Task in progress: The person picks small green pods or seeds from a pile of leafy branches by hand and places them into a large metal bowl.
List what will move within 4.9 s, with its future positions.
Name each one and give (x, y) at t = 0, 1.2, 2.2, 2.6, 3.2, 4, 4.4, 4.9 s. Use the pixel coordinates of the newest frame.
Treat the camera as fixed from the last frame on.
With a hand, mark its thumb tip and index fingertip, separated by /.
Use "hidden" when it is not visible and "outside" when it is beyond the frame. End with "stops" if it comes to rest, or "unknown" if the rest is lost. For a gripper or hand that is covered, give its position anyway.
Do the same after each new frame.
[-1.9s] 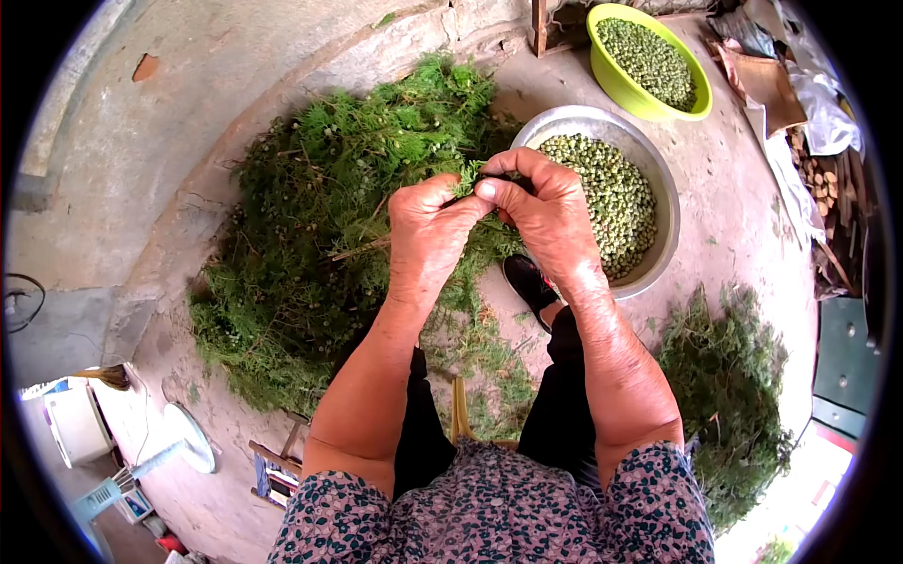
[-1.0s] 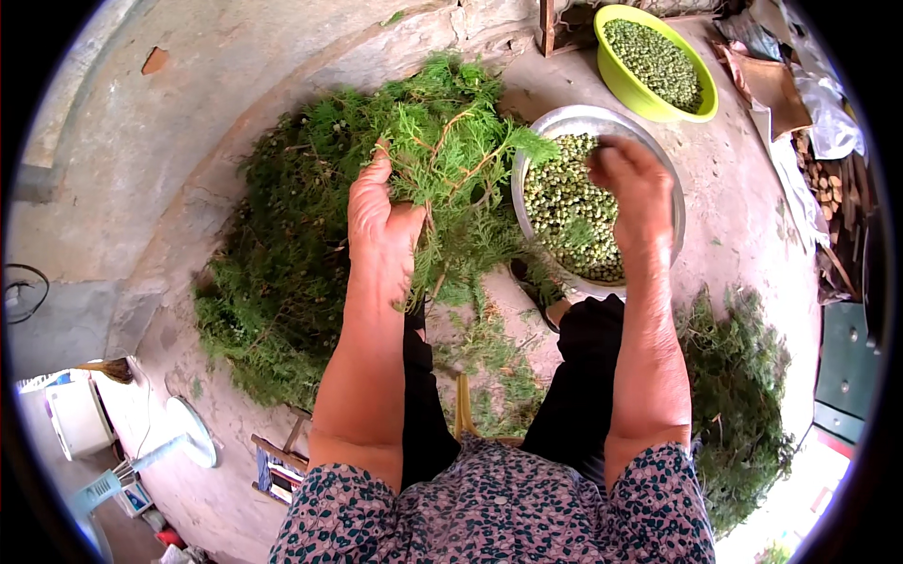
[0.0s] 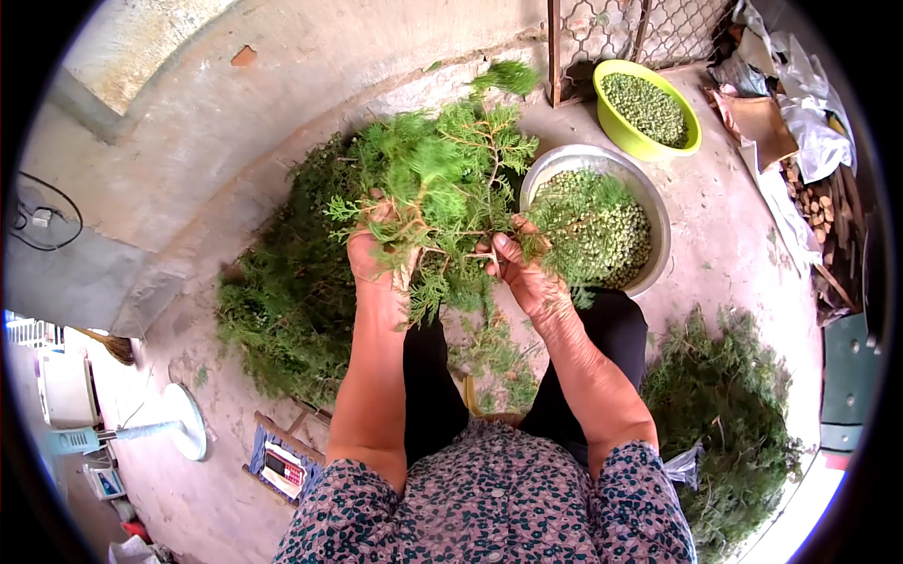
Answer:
leafy green cypress branch: (454, 197) (467, 251) hidden hidden hidden hidden hidden hidden
leafy green cypress branch: hidden hidden hidden hidden hidden hidden (349, 304) (348, 244)
left hand: (371, 204)/(377, 192) (373, 287)/(385, 276) (459, 282)/(470, 276) (408, 320)/(411, 296) (388, 396)/(390, 396) (320, 314)/(309, 296) (330, 306)/(330, 301) (322, 267)/(331, 262)
right hand: (500, 235)/(504, 220) (530, 324)/(553, 300) (750, 392)/(756, 386) (628, 294)/(626, 281) (633, 298)/(632, 282) (646, 295)/(644, 283) (641, 289)/(639, 278) (602, 290)/(600, 277)

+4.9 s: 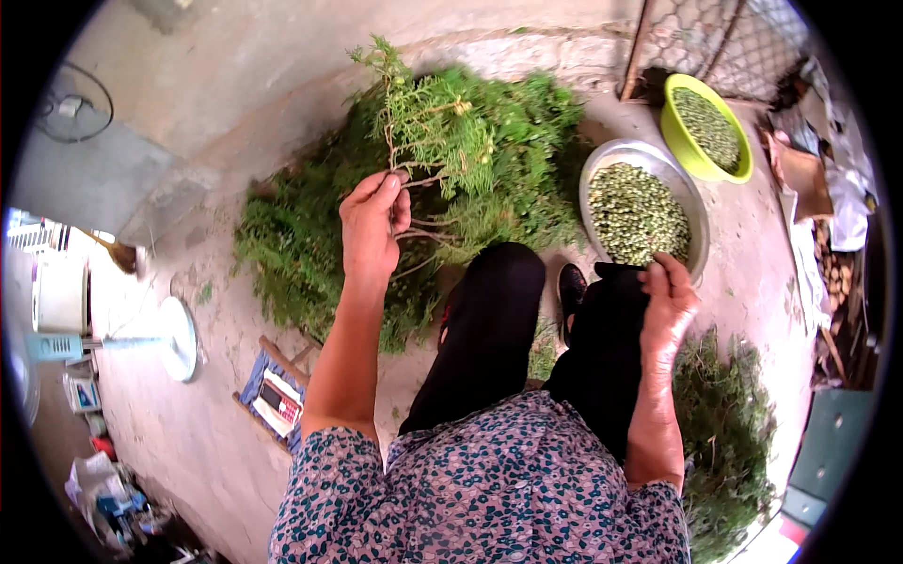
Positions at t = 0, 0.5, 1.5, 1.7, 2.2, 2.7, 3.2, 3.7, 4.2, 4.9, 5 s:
leafy green cypress branch: (426, 158) (589, 176) (583, 280) (581, 285) (581, 298) (582, 300) (574, 298) (578, 295) stops
left hand: (393, 174)/(402, 172) (537, 220)/(543, 218) (576, 270)/(575, 263) (561, 260)/(560, 258) (568, 268)/(562, 274) (565, 274)/(561, 279) (556, 271)/(552, 279) (558, 273)/(552, 283) (556, 273)/(549, 280) (550, 265)/(542, 279) (550, 262)/(543, 276)
right hand: (656, 264)/(656, 251) (649, 180)/(643, 159) (619, 254)/(623, 247) (652, 254)/(652, 250) (609, 260)/(600, 255) (637, 255)/(632, 260) (601, 266)/(606, 253) (608, 262)/(607, 250) (608, 268)/(600, 249) (629, 255)/(633, 251) (635, 256)/(635, 252)

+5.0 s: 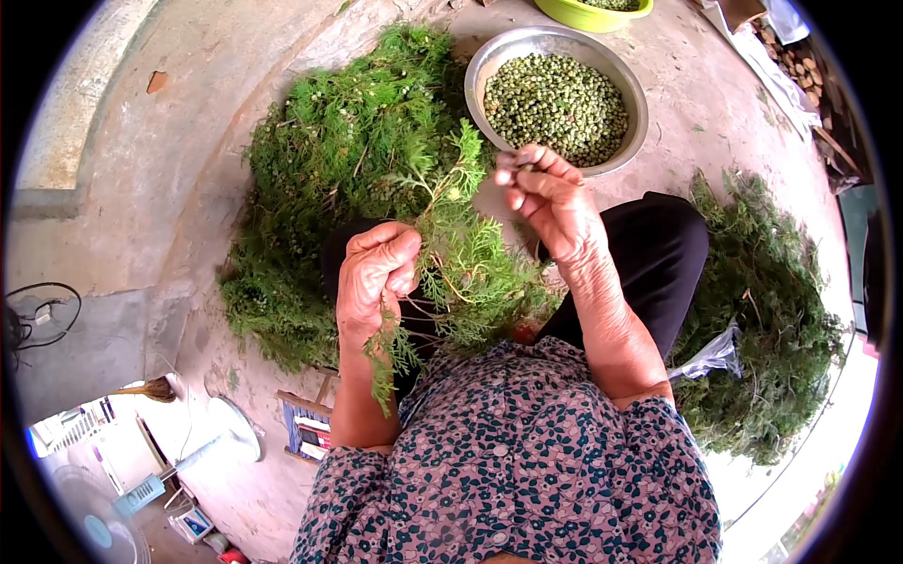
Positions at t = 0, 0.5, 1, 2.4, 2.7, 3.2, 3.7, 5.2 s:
leafy green cypress branch: (456, 244) (459, 249) (455, 250) (466, 254) (470, 256) (466, 258) (484, 249) (411, 223)
handful of small green pods: hidden hidden (526, 171) hidden hidden hidden hidden (481, 244)
left hand: (410, 232)/(417, 246) (422, 237)/(426, 256) (424, 234)/(429, 249) (424, 248)/(428, 264) (428, 248)/(432, 262) (429, 245)/(432, 261) (454, 215)/(457, 227) (350, 183)/(364, 198)
right hand: (523, 161)/(521, 156) (464, 208)/(461, 187) (524, 174)/(520, 166) (526, 176)/(513, 172) (515, 172)/(507, 168) (497, 179)/(492, 174) (505, 161)/(506, 157) (476, 212)/(472, 224)

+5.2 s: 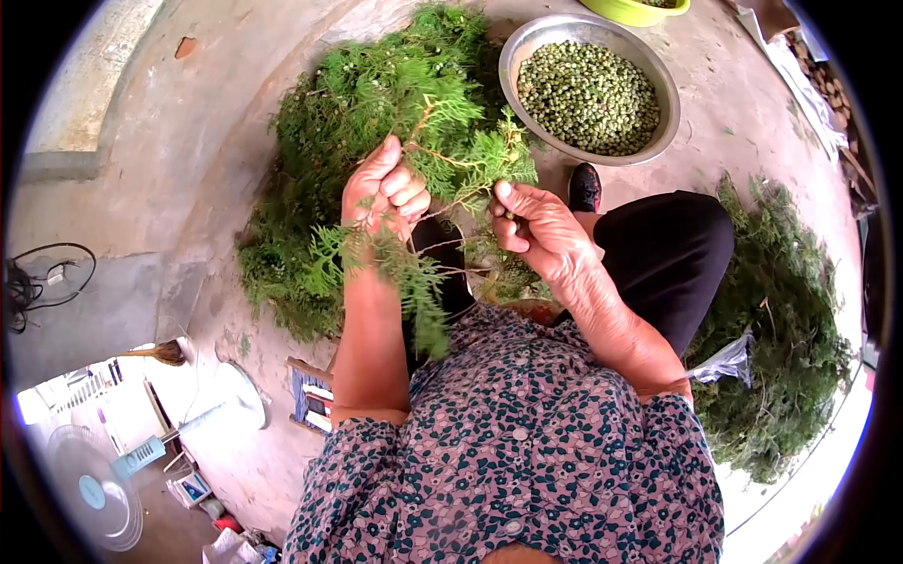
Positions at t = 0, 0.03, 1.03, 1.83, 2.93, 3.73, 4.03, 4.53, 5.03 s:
leafy green cypress branch: (440, 190) (440, 187) (505, 165) (499, 181) (511, 183) (514, 196) (516, 204) (522, 204) (518, 212)
handful of small green pods: (509, 217) (510, 215) hidden hidden (555, 200) (552, 216) (571, 197) hidden hidden
left hand: (381, 146)/(395, 161) (384, 146)/(400, 159) (496, 164)/(474, 142) (504, 177)/(488, 191) (518, 186)/(496, 205) (514, 187)/(515, 182) (506, 187)/(504, 198) (517, 191)/(516, 201) (509, 203)/(501, 188)
right hand: (506, 185)/(502, 196) (504, 181)/(502, 194) (507, 171)/(506, 174) (504, 175)/(512, 152) (552, 157)/(544, 158) (540, 165)/(531, 170) (568, 148)/(555, 146) (545, 157)/(540, 163) (533, 179)/(512, 158)

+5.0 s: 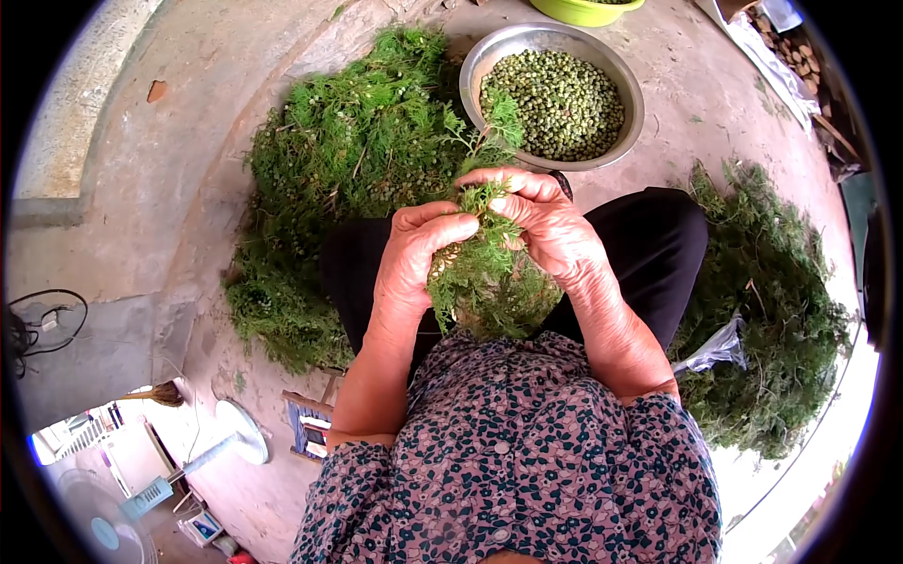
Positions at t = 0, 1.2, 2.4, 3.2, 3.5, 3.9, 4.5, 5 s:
leafy green cypress branch: (480, 233) (449, 196) (407, 210) (477, 273) (470, 236) (457, 221) (447, 223) (441, 220)
left hand: (469, 226)/(462, 211) (424, 197)/(424, 195) (347, 168)/(368, 165) (443, 253)/(453, 206) (467, 238)/(470, 226) (442, 214)/(447, 221) (442, 223)/(445, 226) (431, 224)/(446, 225)
right hand: (490, 199)/(469, 180) (556, 164)/(548, 161) (487, 273)/(462, 226) (469, 247)/(459, 235) (487, 191)/(478, 176) (503, 217)/(497, 204) (482, 228)/(474, 213) (468, 209)/(473, 196)

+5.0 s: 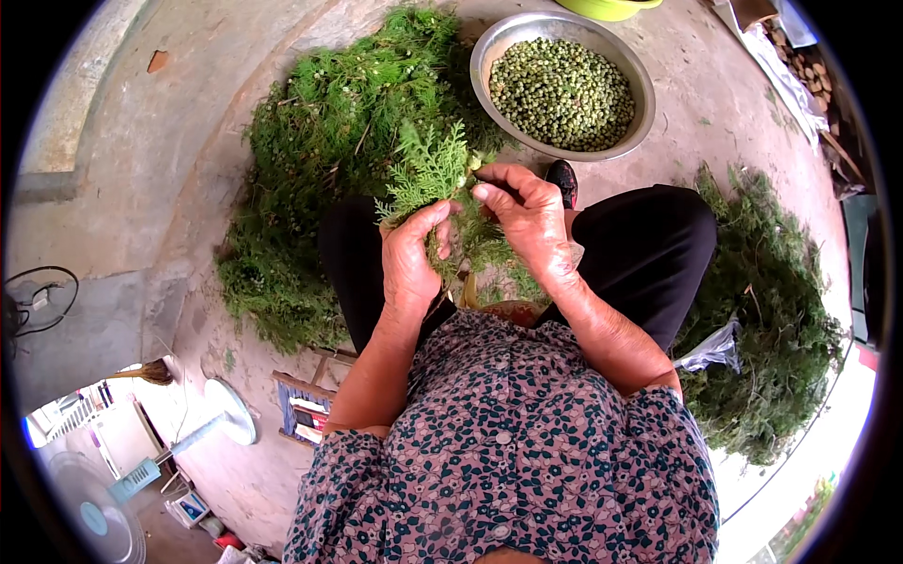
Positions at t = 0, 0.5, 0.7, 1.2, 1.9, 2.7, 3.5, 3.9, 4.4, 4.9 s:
leafy green cypress branch: (449, 200) (449, 203) (449, 205) (447, 207) (451, 208) (455, 209) (464, 217) (472, 217) (458, 220) (444, 212)
handful of small green pods: hidden hidden hidden hidden hidden (533, 192) hidden hidden (533, 194) (575, 136)
left hand: (439, 203)/(453, 206) (455, 200)/(452, 191) (451, 201)/(447, 207) (452, 204)/(447, 200) (457, 207)/(454, 198) (465, 210)/(461, 199) (471, 220)/(465, 206) (484, 223)/(484, 207) (459, 215)/(457, 208) (430, 205)/(438, 204)
right hand: (478, 190)/(483, 177) (474, 200)/(477, 190) (474, 198)/(469, 195) (483, 202)/(481, 184) (497, 193)/(491, 182) (536, 161)/(525, 161) (494, 191)/(489, 192) (495, 192)/(499, 189) (535, 172)/(529, 176) (582, 134)/(562, 125)

